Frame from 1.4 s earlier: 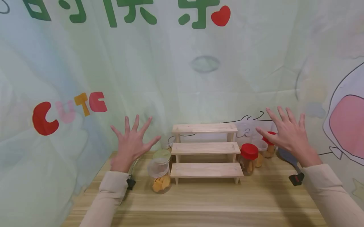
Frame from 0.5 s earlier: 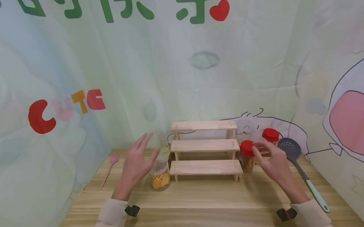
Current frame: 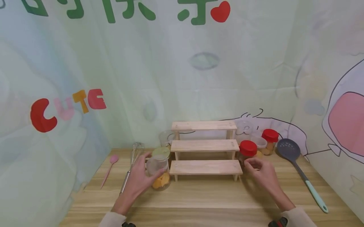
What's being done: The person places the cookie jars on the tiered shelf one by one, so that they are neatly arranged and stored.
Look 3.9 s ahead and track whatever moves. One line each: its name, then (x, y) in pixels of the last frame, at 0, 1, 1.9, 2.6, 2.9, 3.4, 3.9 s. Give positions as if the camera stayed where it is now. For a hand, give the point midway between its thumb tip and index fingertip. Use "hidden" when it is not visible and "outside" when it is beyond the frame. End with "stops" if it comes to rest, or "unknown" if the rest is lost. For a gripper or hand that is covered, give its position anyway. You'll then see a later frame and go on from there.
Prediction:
large clear jar of yellow cookies: (159, 173) (161, 161) (198, 131) (208, 116) (215, 114) (226, 113) (226, 113)
left hand: (152, 159) (158, 156) (193, 127) (202, 111) (207, 120) (215, 120) (216, 121)

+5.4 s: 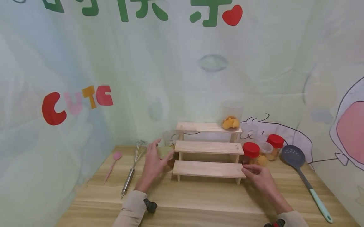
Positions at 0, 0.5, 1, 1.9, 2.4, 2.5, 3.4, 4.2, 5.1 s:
short cookie jar with gold lid: (166, 156) (165, 157) (165, 157) (165, 139) (189, 128) (193, 126) (207, 119) (211, 119) (211, 118)
left hand: (160, 145) (161, 154) (160, 154) (161, 134) (184, 124) (188, 122) (200, 118) (204, 122) (184, 123)

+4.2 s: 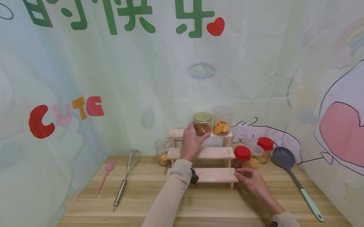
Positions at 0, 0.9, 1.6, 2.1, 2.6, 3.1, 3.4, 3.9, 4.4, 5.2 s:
large clear jar of flower-shaped cookies: (163, 152) (163, 152) (163, 152) (161, 152) (158, 146) (156, 135) (158, 128) (164, 120) (181, 121) (183, 120)
left hand: (195, 127) (175, 129) (154, 142) (156, 145) (151, 141) (149, 130) (152, 122) (158, 113) (175, 114) (178, 129)

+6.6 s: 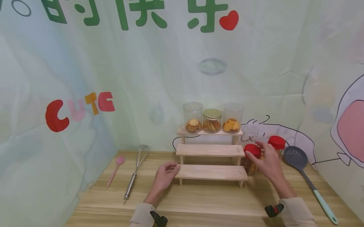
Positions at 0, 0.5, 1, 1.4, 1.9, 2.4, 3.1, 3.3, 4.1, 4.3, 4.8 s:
red-lidded jar of brown cookies: (251, 160) (251, 159) (253, 162) (254, 159) (254, 148) (232, 139) (205, 138) (202, 137) stops
right hand: (243, 146) (242, 147) (243, 151) (246, 148) (245, 136) (223, 128) (195, 127) (192, 125) (211, 128) (224, 134) (252, 144)

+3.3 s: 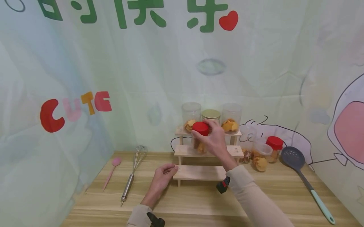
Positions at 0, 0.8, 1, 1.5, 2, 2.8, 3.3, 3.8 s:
slim cookie jar with translucent lid: (262, 158) (262, 158) (262, 158) (262, 158) (261, 158) (262, 158) (261, 156) (260, 149)
right hand: (191, 126) (210, 128) (223, 135) (251, 144) (257, 147) (256, 150) (256, 147) (254, 139)

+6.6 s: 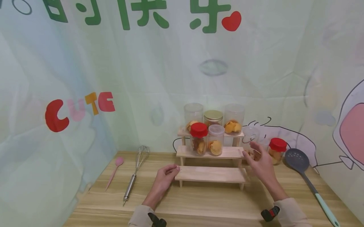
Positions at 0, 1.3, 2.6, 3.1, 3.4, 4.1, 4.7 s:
red-lidded jar of pale cookies: (276, 151) (275, 151) (262, 143) (242, 142) (235, 141) (231, 140) (232, 140)
right hand: (239, 146) (271, 143) (257, 131) (238, 132) (230, 132) (226, 131) (227, 132)

